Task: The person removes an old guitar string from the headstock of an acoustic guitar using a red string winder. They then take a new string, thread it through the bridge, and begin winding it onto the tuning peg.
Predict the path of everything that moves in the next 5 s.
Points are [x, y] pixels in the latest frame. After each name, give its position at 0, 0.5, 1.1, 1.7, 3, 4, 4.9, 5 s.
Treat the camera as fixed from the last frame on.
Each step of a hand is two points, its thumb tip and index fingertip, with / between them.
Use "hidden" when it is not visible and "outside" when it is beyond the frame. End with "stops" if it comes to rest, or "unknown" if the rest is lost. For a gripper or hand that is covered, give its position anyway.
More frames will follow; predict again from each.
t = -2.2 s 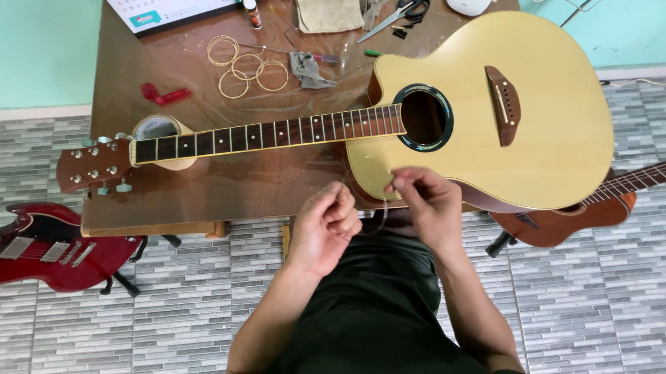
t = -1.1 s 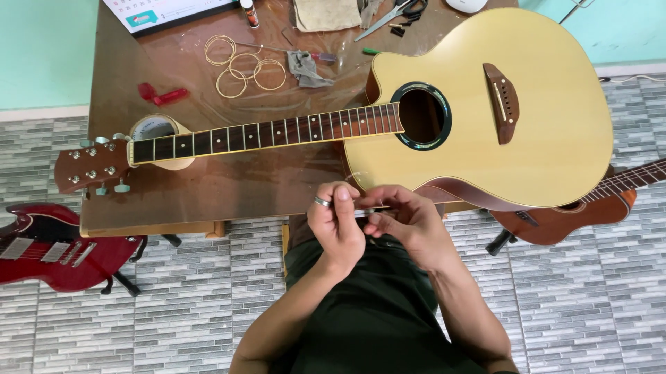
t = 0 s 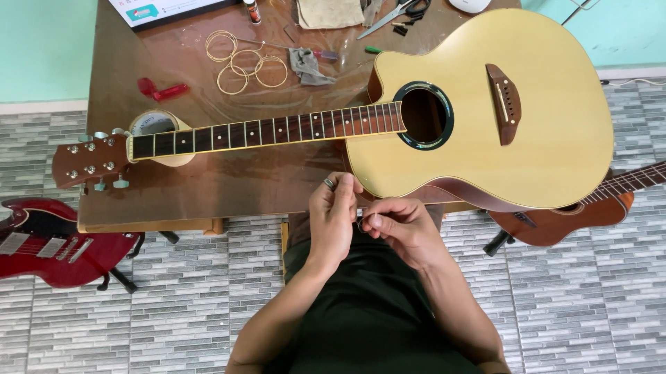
thin coiled steel guitar string: [361, 211] [366, 217] [360, 204] [357, 196] [386, 210] [366, 200] [381, 216] [381, 216]
left hand: [347, 177]/[361, 192] [344, 179]/[358, 192] [326, 169]/[343, 183] [322, 181]/[344, 192] [384, 204]/[387, 200] [346, 173]/[354, 192] [379, 185]/[390, 201] [376, 184]/[388, 200]
right hand: [370, 220]/[366, 213] [375, 221]/[369, 213] [386, 214]/[389, 204] [430, 202]/[435, 196] [399, 192]/[391, 192] [436, 242]/[423, 236] [380, 237]/[381, 230] [381, 238]/[377, 239]

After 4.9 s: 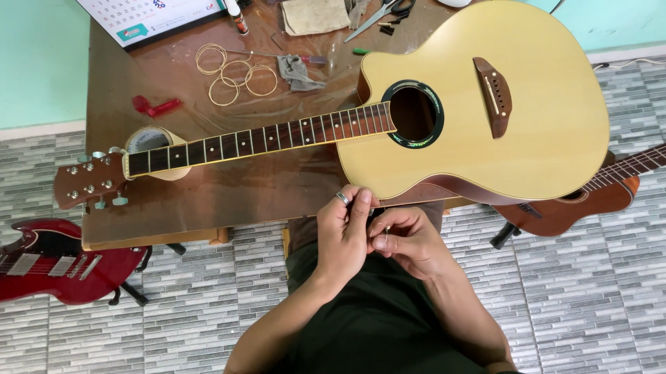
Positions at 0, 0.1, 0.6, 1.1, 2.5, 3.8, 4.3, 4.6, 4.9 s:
thin coiled steel guitar string: [373, 219] [372, 219] [372, 217] [374, 215] [378, 207] [383, 205] [383, 208] [380, 216] [382, 219]
left hand: [367, 189]/[380, 204] [365, 188]/[378, 203] [358, 176]/[373, 194] [369, 179]/[381, 195] [366, 182]/[381, 197] [370, 189]/[380, 205] [372, 192]/[382, 209] [364, 200]/[377, 217] [364, 215]/[378, 226]
right hand: [374, 240]/[375, 233] [374, 241]/[371, 242] [394, 242]/[375, 238] [377, 241]/[365, 238] [384, 225]/[387, 200] [445, 176]/[436, 178] [444, 171]/[435, 173] [441, 201]/[441, 176] [461, 265]/[479, 262]

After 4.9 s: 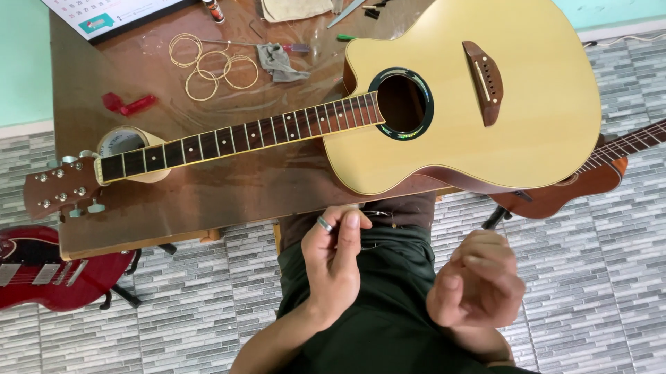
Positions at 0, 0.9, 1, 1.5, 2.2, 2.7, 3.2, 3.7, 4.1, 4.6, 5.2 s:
thin coiled steel guitar string: [371, 222] [385, 261] [385, 262] [388, 261] [370, 247] [370, 242] [350, 231] [341, 222] [347, 225] [359, 227] [362, 222]
left hand: [352, 219]/[368, 229] [361, 263]/[375, 267] [361, 263]/[375, 267] [366, 268]/[380, 270] [337, 241]/[354, 251] [343, 232]/[360, 244] [319, 220]/[338, 231] [304, 205]/[324, 218] [310, 204]/[327, 217] [330, 204]/[346, 219] [331, 206]/[349, 222]
right hand: [454, 268]/[473, 264] [405, 265]/[414, 237] [404, 265]/[414, 236] [407, 243]/[417, 228] [421, 232]/[420, 227] [403, 234]/[400, 225] [459, 266]/[444, 271] [413, 242]/[419, 215] [388, 243]/[384, 235] [391, 213]/[389, 210] [398, 206]/[395, 203]

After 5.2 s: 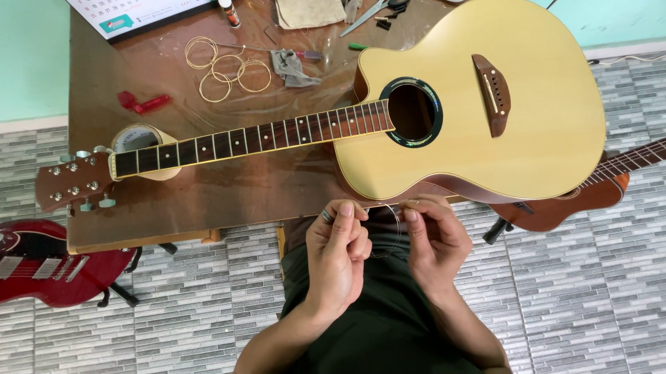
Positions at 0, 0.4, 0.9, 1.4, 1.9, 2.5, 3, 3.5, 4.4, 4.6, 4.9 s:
thin coiled steel guitar string: [375, 224] [371, 229] [369, 223] [366, 221] [376, 215] [380, 222] [382, 224] [360, 210] [360, 212] [369, 207] [386, 215]
left hand: [346, 208]/[362, 223] [342, 201]/[361, 212] [346, 194]/[365, 205] [341, 191]/[359, 198] [358, 196]/[372, 201] [361, 210]/[376, 217] [363, 208]/[379, 217] [323, 189]/[340, 198] [334, 198]/[355, 206] [337, 194]/[358, 202] [348, 202]/[375, 209]
right hand: [410, 210]/[407, 207] [386, 253]/[380, 255] [377, 255]/[389, 261] [370, 253]/[372, 227] [387, 220]/[394, 216] [394, 221]/[370, 219] [404, 230]/[390, 226] [433, 256]/[414, 247] [487, 232]/[455, 245] [408, 210]/[405, 182] [398, 197]/[389, 192]

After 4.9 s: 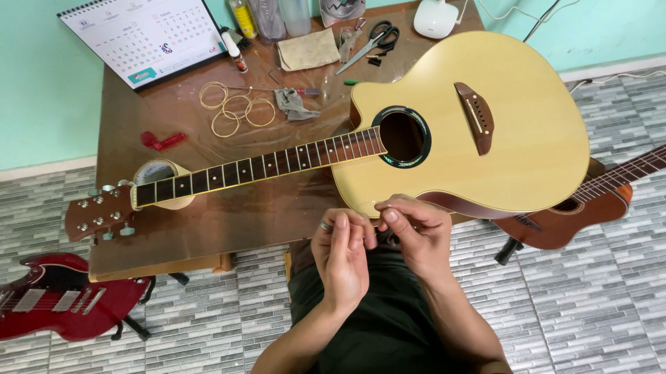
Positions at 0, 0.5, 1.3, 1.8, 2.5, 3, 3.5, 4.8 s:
thin coiled steel guitar string: [375, 228] [375, 254] [382, 232] [380, 237] [380, 230] [376, 229] [373, 226] [361, 214]
left hand: [339, 216]/[364, 221] [361, 225]/[380, 228] [367, 223]/[372, 226] [374, 216]/[380, 226] [369, 206]/[376, 213] [366, 201]/[372, 206] [360, 198]/[370, 203] [332, 190]/[343, 191]
right hand: [385, 211]/[378, 207] [391, 222]/[386, 217] [403, 222]/[396, 220] [377, 231]/[376, 221] [393, 255]/[382, 246] [390, 242]/[382, 237] [382, 245]/[381, 231] [385, 226]/[392, 208]

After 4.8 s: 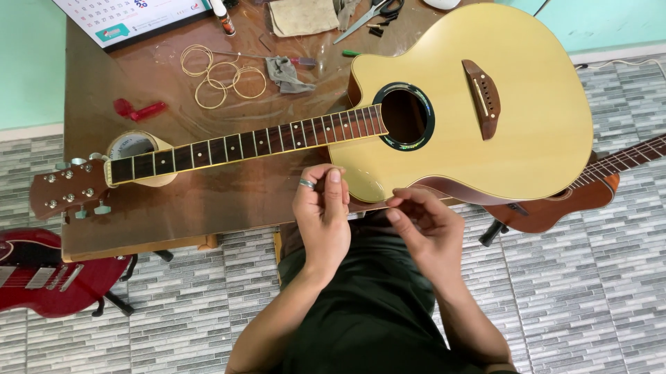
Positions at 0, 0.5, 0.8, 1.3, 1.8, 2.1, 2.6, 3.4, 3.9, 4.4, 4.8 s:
left hand: [333, 173]/[344, 175] [342, 174]/[353, 176] [339, 171]/[350, 174] [348, 172]/[357, 174] [353, 176]/[363, 180] [351, 176]/[361, 179] [349, 173]/[360, 177] [346, 169]/[356, 172] [333, 164]/[344, 168] [348, 171]/[355, 176] [351, 173]/[357, 176]
right hand: [386, 213]/[395, 193] [388, 211]/[380, 220] [379, 224]/[379, 231] [376, 227]/[382, 223] [379, 209]/[383, 203] [377, 215]/[385, 203] [389, 242]/[378, 226] [376, 226]/[393, 216] [379, 226]/[380, 221] [381, 219]/[371, 220] [378, 226]/[374, 232]

